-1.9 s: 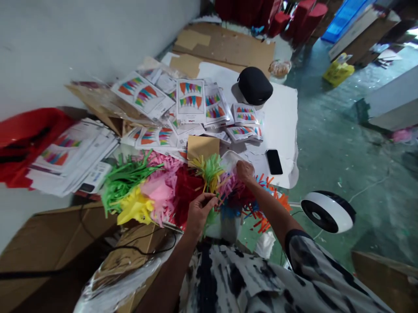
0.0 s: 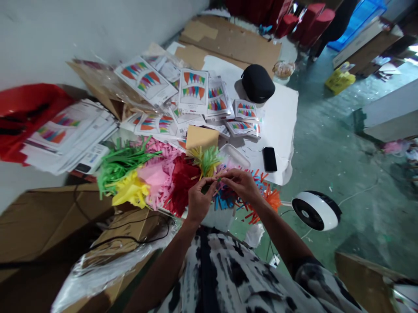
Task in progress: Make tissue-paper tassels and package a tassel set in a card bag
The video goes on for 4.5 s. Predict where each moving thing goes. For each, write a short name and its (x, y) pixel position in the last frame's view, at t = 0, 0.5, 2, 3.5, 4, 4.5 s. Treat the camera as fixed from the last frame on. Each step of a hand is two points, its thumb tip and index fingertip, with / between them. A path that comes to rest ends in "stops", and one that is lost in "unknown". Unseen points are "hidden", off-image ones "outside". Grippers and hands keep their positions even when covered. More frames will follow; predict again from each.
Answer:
white string: (213, 178) (211, 183) (195, 192) (95, 231) (40, 275) (86, 219)
left hand: (217, 183)/(217, 182) (217, 187)/(215, 186) (186, 181)/(176, 163) (54, 241)/(47, 243) (5, 256)/outside (100, 208)/(116, 219)
right hand: (221, 179)/(219, 178) (219, 186)/(215, 185) (202, 187)/(199, 184) (127, 208)/(143, 212) unknown

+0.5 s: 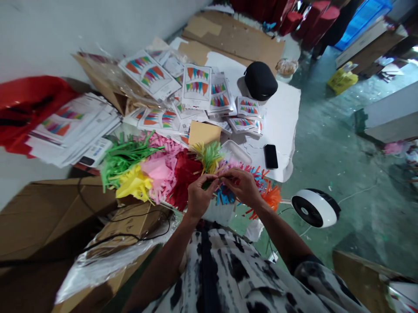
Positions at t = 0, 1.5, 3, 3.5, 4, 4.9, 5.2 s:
white string: (214, 176) (198, 186) (101, 220) (47, 262) (93, 208) (236, 266) (255, 258)
left hand: (220, 180)/(218, 179) (189, 174)/(180, 156) (60, 230)/(53, 231) (12, 243)/(1, 246) (106, 197)/(121, 209) (254, 263)/(242, 270) (247, 255)/(243, 262)
right hand: (222, 179)/(218, 177) (204, 181)/(202, 178) (134, 196)/(149, 201) unknown

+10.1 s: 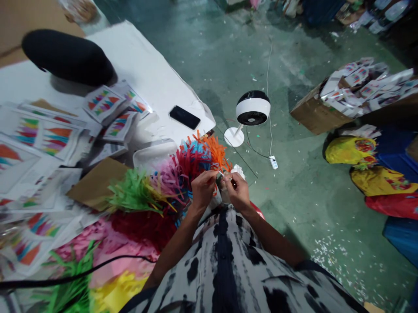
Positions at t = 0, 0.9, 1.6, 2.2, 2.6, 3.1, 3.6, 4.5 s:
white string: (221, 175) (226, 176) (227, 175) (219, 175) (216, 171) (202, 173) (199, 169) (203, 170)
orange paper tassel: (221, 165) (222, 168) (219, 179) (215, 195) (217, 192) (210, 189) (207, 185) (210, 186)
blue paper tassel: hidden hidden hidden (200, 149) (200, 149) (189, 159) (182, 154) (191, 170)
left hand: (216, 175)/(220, 175) (222, 179)/(224, 178) (225, 191)/(228, 190) (213, 172)/(215, 174) (215, 166)/(215, 166) (203, 168)/(204, 166) (199, 161)/(202, 163) (204, 166)/(201, 167)
right hand: (225, 178)/(223, 182) (224, 177)/(223, 180) (229, 176)/(228, 179) (222, 176)/(222, 180) (212, 176)/(212, 178) (202, 175)/(205, 176) (200, 171)/(204, 174) (205, 172)/(207, 174)

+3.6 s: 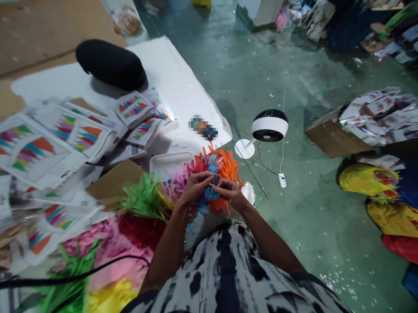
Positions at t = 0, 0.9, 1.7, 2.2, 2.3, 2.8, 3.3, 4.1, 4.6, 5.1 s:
white string: (214, 186) (218, 186) (226, 190) (225, 197) (224, 199) (231, 198) (234, 200) (222, 205) (229, 198) (203, 212)
orange paper tassel: (219, 203) (222, 204) (226, 206) (226, 210) (226, 212) (227, 214) (221, 213) (226, 199) (222, 201) hidden
blue paper tassel: (212, 181) (215, 196) (221, 206) (222, 225) (221, 230) (219, 258) (218, 238) (207, 248) (216, 245) (196, 273)
red paper tassel: hidden hidden hidden hidden hidden (199, 184) (199, 184) (200, 184) (201, 189) (193, 212)
left hand: (216, 178)/(218, 179) (219, 183)/(216, 182) (223, 194)/(223, 193) (224, 197)/(223, 196) (222, 197)/(221, 197) (228, 214)/(227, 204) (214, 221)/(215, 218) (205, 198)/(206, 194) (204, 197)/(203, 196) (199, 213)/(195, 207)
right hand: (216, 189)/(219, 191) (220, 190)/(221, 191) (225, 191)/(227, 194) (223, 202)/(224, 202) (223, 204)/(223, 200) (231, 205)/(230, 205) (235, 205)/(237, 210) (222, 211)/(226, 213) (231, 199)/(230, 199) (202, 215)/(204, 216)

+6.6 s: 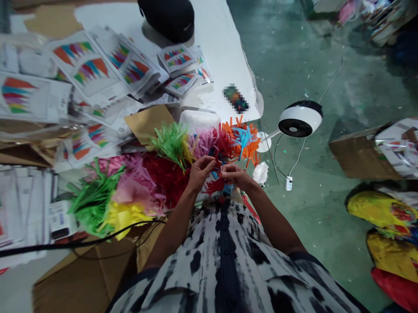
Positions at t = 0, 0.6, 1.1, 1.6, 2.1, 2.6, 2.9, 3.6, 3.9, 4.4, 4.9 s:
white string: (222, 170) (221, 170) (220, 170) (217, 171) (217, 161) hidden hidden hidden hidden hidden (233, 159)
blue paper tassel: (226, 187) (215, 180) (212, 180) (208, 181) (217, 184) (219, 183) (221, 186) (220, 186) (216, 184) (222, 187) (225, 184)
red paper tassel: (216, 179) (216, 185) (215, 184) (212, 184) (209, 174) (212, 173) (213, 177) (216, 179) (216, 177) (219, 174) (219, 181)
left hand: (216, 161)/(217, 162) (214, 162)/(217, 160) (213, 162)/(215, 161) (211, 164)/(212, 163) (212, 160)/(210, 163) (217, 167)/(218, 165) (216, 165)/(218, 166) (220, 169)/(219, 165) (216, 161)/(217, 162) (223, 161)/(223, 160) (233, 172)/(234, 172)
right hand: (222, 175)/(225, 176) (225, 174)/(226, 175) (223, 174)/(224, 175) (219, 176)/(221, 177) (215, 167)/(218, 170) (217, 165)/(220, 170) (218, 166)/(222, 172) (221, 166)/(222, 171) (221, 164)/(222, 165) (223, 161)/(223, 164) (236, 155)/(236, 158)

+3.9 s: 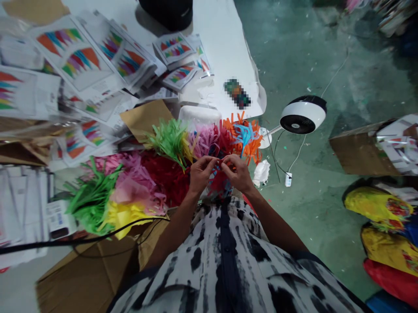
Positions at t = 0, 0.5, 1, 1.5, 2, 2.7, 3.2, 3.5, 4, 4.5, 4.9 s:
white string: hidden hidden (235, 159) (240, 156) (220, 163) hidden hidden hidden hidden hidden hidden
blue paper tassel: (218, 184) (224, 187) (227, 184) (230, 183) (227, 188) hidden hidden hidden hidden (225, 188) (226, 185)
pink paper tassel: (204, 140) (204, 140) (204, 140) (204, 140) (206, 145) (215, 174) (218, 178) (219, 181) (219, 182) (219, 177) (217, 173)
left hand: (218, 160)/(218, 162) (225, 161)/(225, 160) (235, 172)/(236, 171) (220, 166)/(220, 165) (208, 166)/(208, 169) (217, 163)/(213, 161) (216, 159)/(216, 160) stops
right hand: (222, 163)/(223, 165) (225, 161)/(225, 163) (239, 155)/(239, 157) (238, 157)/(239, 162) (221, 167)/(220, 169) (216, 168)/(218, 172) (218, 171)/(221, 174) (223, 170)/(225, 174) (223, 171)/(225, 174) (219, 167)/(222, 171) (220, 166)/(223, 171)

